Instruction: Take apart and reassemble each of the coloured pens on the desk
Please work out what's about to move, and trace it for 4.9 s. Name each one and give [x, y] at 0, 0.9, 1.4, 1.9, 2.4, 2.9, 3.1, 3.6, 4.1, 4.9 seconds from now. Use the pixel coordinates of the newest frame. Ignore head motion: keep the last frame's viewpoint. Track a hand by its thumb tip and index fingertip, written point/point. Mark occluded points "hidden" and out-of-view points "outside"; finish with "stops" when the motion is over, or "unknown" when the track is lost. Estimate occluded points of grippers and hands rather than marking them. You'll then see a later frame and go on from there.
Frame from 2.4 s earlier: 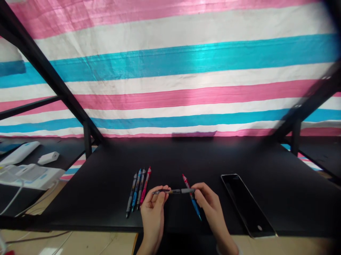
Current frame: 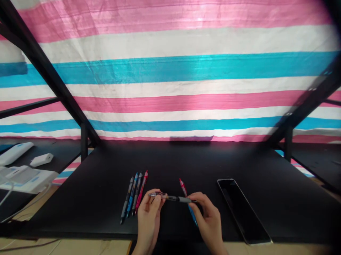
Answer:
grey pen: [172, 198] [169, 199] [170, 199] [169, 197] [144, 207] [130, 205] [131, 198] [134, 196] [135, 198] [149, 184]
left hand: [161, 196]/[159, 192] [160, 195]/[158, 192] [159, 194]/[157, 188] [160, 190]/[158, 182] [149, 181]/[145, 174] [146, 176]/[144, 170] [146, 173]/[142, 166] [153, 171]/[151, 165] [152, 175]/[153, 168] [181, 197]/[187, 197]
right hand: [190, 202]/[189, 201] [189, 201]/[187, 203] [190, 201]/[192, 219] [188, 203]/[190, 220] [191, 204]/[188, 208] [190, 204]/[190, 214] [190, 204]/[190, 215] [191, 204]/[193, 217] [191, 204]/[193, 216] [196, 199]/[192, 199]

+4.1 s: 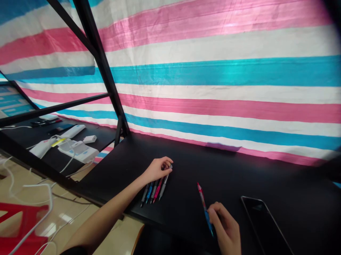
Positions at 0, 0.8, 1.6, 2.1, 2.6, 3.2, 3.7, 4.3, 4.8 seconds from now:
grey pen: [164, 183] [171, 175] stops
pink pen with blue grip: [205, 208] [205, 203] [201, 196] [197, 199] [195, 195] [195, 195] [195, 194] [195, 194] [202, 196]
left hand: [171, 170]/[173, 164] [199, 199]/[204, 201] [189, 193]/[186, 178] [183, 191]/[181, 191] [181, 189]/[178, 190] [180, 189]/[178, 189] [180, 189]/[177, 189] [180, 188]/[177, 189] [176, 186]/[176, 188]
right hand: [209, 208]/[210, 222] [215, 205]/[210, 205] [209, 205]/[203, 205] [207, 207]/[206, 210] [209, 205]/[206, 208] [214, 203]/[207, 204] [212, 202]/[208, 206] [214, 201]/[209, 203] [227, 205]/[225, 205]

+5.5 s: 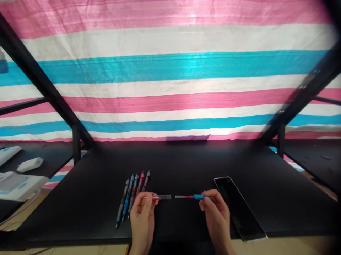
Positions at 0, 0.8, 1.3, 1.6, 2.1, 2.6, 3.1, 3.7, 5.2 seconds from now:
pink pen with blue grip: [178, 197] [172, 198] [170, 196] [170, 197] [169, 198] [169, 200] [169, 197] [153, 199] [150, 185]
left hand: [151, 194]/[152, 196] [158, 195]/[157, 195] [155, 195]/[155, 194] [155, 194]/[155, 194] [154, 193]/[154, 194] [155, 194]/[156, 194] [155, 191]/[155, 188] [149, 183]/[144, 174] [155, 171]/[152, 166]
right hand: [206, 196]/[205, 196] [190, 202]/[188, 200] [190, 202]/[188, 194] [191, 201]/[188, 194] [188, 203]/[186, 205] [189, 200]/[193, 220] [186, 199]/[188, 220] [183, 204]/[178, 207] [180, 206]/[177, 210]

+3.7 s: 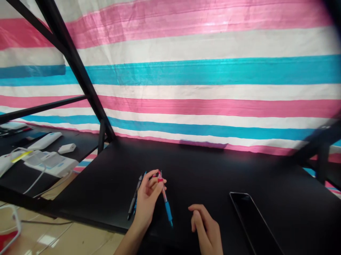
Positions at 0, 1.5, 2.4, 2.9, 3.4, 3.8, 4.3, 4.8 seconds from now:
grey pen: [159, 181] [159, 181] [159, 181] [159, 181] [185, 192] [187, 205] [189, 202] [189, 202]
pink pen with blue grip: [165, 198] [162, 184] [157, 190] [158, 188] [187, 193] [191, 195] [192, 191] [194, 196]
grey pen: [134, 198] [134, 198] [134, 198] [134, 198] [166, 233] [172, 240] [169, 221] [175, 224]
blue pen: [137, 200] [137, 200] [137, 200] [137, 200] [172, 182] [175, 185] [177, 210] [177, 210]
grey pen: [146, 193] [146, 193] [146, 193] [146, 193] [167, 189] [179, 187] [180, 205] [180, 205]
pink pen: [151, 190] [151, 190] [151, 190] [151, 190] [180, 195] [183, 205] stops
left hand: [163, 182]/[158, 172] [169, 172]/[166, 166] [163, 179]/[166, 174] [149, 209]/[161, 186] [184, 218]/[192, 193] [191, 224]/[196, 192] [171, 248]/[174, 192] [179, 234]/[182, 195]
right hand: [195, 211]/[187, 212] [191, 212]/[186, 216] [191, 213]/[186, 217] [190, 213]/[186, 219] [200, 210]/[194, 216] [208, 207]/[202, 206] [184, 228]/[180, 197] [188, 228]/[182, 205]

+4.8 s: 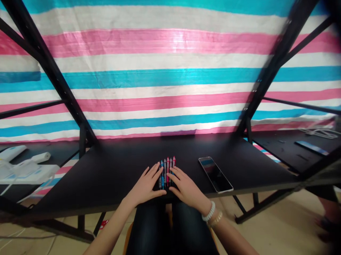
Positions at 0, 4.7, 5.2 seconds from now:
pink pen with blue grip: [174, 166] [177, 172] [177, 172]
right hand: [171, 188]/[166, 174] [229, 184]/[236, 185] [216, 180]/[216, 172]

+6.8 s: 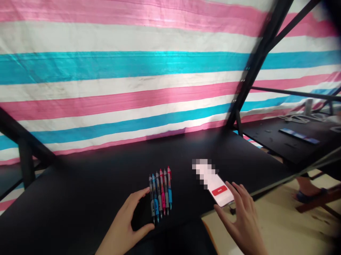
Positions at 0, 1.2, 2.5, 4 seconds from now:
grey pen: [152, 200] [149, 194] stops
left hand: [149, 219]/[149, 190] [144, 191]/[152, 193] [139, 196]/[134, 194] [134, 197]/[129, 197]
right hand: [218, 203]/[227, 184] [171, 188]/[164, 186] [166, 186]/[164, 188] [166, 184]/[165, 188]

